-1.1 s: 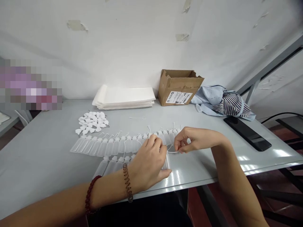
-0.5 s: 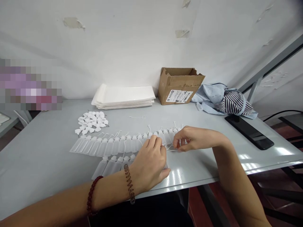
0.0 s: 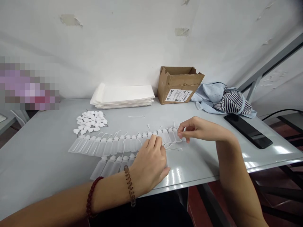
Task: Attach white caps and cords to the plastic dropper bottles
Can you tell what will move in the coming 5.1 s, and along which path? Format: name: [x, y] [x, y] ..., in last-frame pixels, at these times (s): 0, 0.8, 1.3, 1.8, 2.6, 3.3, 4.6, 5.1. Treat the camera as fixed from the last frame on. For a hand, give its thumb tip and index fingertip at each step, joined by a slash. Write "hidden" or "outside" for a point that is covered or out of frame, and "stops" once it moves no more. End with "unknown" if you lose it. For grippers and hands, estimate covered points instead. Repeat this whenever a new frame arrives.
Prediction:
translucent dropper bottle: hidden hidden hidden [200, 108] [160, 108] [141, 124] [145, 132] [153, 136]
thin white cord: [137, 116] [137, 116] [137, 116] [133, 115] [123, 111] [130, 125] [138, 124] [155, 126]
left hand: [171, 167]/[160, 156] [168, 165]/[160, 157] [173, 160]/[159, 150] [143, 117]/[143, 119] [124, 112]/[125, 115] [135, 124]/[136, 122] [149, 141]/[142, 124] [153, 143]/[153, 126]
right hand: [180, 135]/[181, 140] [179, 131]/[180, 132] [189, 115]/[190, 117] [205, 110]/[201, 106] [162, 111]/[165, 106] [146, 130]/[144, 123] [147, 130]/[139, 128] [159, 125]/[161, 127]

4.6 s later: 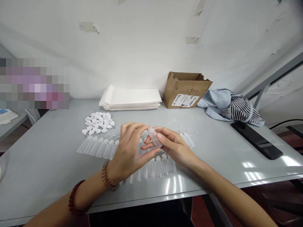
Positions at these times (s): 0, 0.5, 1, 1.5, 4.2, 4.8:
translucent dropper bottle: [155, 138] [163, 143] [180, 164] [179, 166] hidden [180, 164]
thin white cord: [149, 129] [166, 133] [184, 153] [182, 156] hidden [185, 156]
left hand: [158, 147]/[152, 129] [162, 149]/[163, 132] [183, 172]/[176, 157] [180, 172]/[174, 160] [111, 125]/[114, 122] [113, 126]/[119, 123]
right hand: [158, 136]/[149, 134] [170, 131]/[170, 133] [195, 151]/[190, 156] [195, 153]/[187, 158] unknown

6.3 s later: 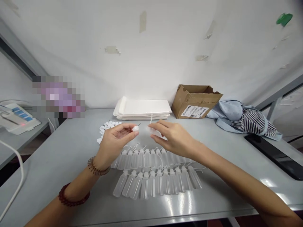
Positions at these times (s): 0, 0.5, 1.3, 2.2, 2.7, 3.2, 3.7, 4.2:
translucent dropper bottle with cord: [155, 131] [143, 137] [143, 139] [145, 144] [145, 146] [143, 142] [144, 139] [152, 144]
white needle-tip cap: [136, 129] [135, 128] [137, 132] [137, 135] [138, 136] [137, 139] [138, 138] [144, 146]
left hand: [138, 132]/[136, 127] [136, 129]/[138, 131] [138, 133]/[141, 134] [137, 136]/[143, 129] [139, 138]/[141, 131] [139, 137]/[134, 149] [139, 135]/[138, 146] [143, 147]/[143, 152]
right hand: [153, 135]/[149, 128] [143, 140]/[139, 133] [143, 143]/[139, 131] [145, 138]/[145, 134] [144, 139]/[146, 134] [150, 143]/[141, 145] [146, 141]/[146, 140] [150, 145]/[149, 147]

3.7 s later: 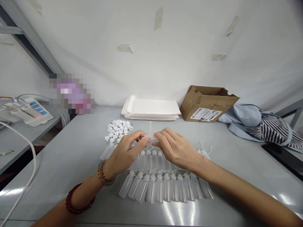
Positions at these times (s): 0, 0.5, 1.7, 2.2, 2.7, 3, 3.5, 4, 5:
translucent dropper bottle with cord: [154, 140] [162, 146] [169, 127] stops
white needle-tip cap: [148, 139] [154, 147] [165, 125] stops
left hand: [149, 136]/[147, 146] [153, 149]/[152, 154] [127, 126]/[128, 126] [126, 130]/[133, 128] [134, 131]/[133, 134] [133, 131]/[132, 135] [128, 133]/[129, 132] [131, 131]/[133, 129] [137, 131]/[139, 128]
right hand: [156, 142]/[155, 141] [160, 147]/[158, 149] [169, 127]/[168, 123] [169, 129]/[169, 122] [169, 125]/[169, 120] [166, 128]/[166, 122] [170, 123]/[173, 118] [197, 132]/[200, 133] [210, 158]/[207, 156]

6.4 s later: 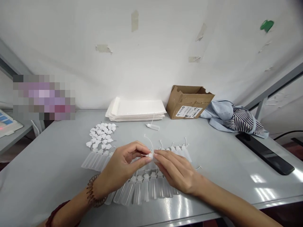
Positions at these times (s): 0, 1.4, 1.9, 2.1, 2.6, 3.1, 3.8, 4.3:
translucent dropper bottle with cord: [157, 158] [158, 164] [159, 166] stops
white needle-tip cap: [150, 156] [151, 161] [151, 165] stops
left hand: [152, 157]/[152, 155] [155, 163]/[150, 166] [147, 169]/[155, 178] [153, 172]/[159, 163] [153, 168]/[154, 166] [154, 167]/[151, 176] [155, 169]/[154, 172] [153, 167]/[154, 173]
right hand: [163, 163]/[155, 157] [167, 174]/[160, 179] [161, 173]/[164, 174] [162, 171]/[165, 174] [168, 171]/[162, 178] [167, 167]/[162, 176] [164, 169]/[166, 174] [164, 169]/[165, 176]

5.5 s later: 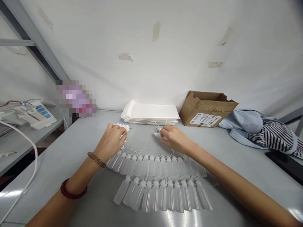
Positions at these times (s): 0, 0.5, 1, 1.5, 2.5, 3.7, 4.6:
translucent dropper bottle with cord: [201, 168] [201, 168] [201, 168] [201, 168] [205, 164] [188, 146] [152, 147]
white needle-tip cap: hidden [123, 140] [125, 140] [130, 138] [140, 139] [143, 141] [143, 139]
left hand: [127, 135]/[127, 137] [124, 140]/[124, 141] [125, 140]/[124, 143] [132, 138]/[129, 140] [142, 140]/[138, 140] [144, 143]/[142, 141] [145, 140]/[145, 137]
right hand: [163, 136]/[163, 139] [164, 135]/[164, 134] [165, 136]/[165, 132] [173, 130]/[174, 127] [203, 165]/[204, 164] [186, 150]/[183, 141] [150, 150]/[149, 143]

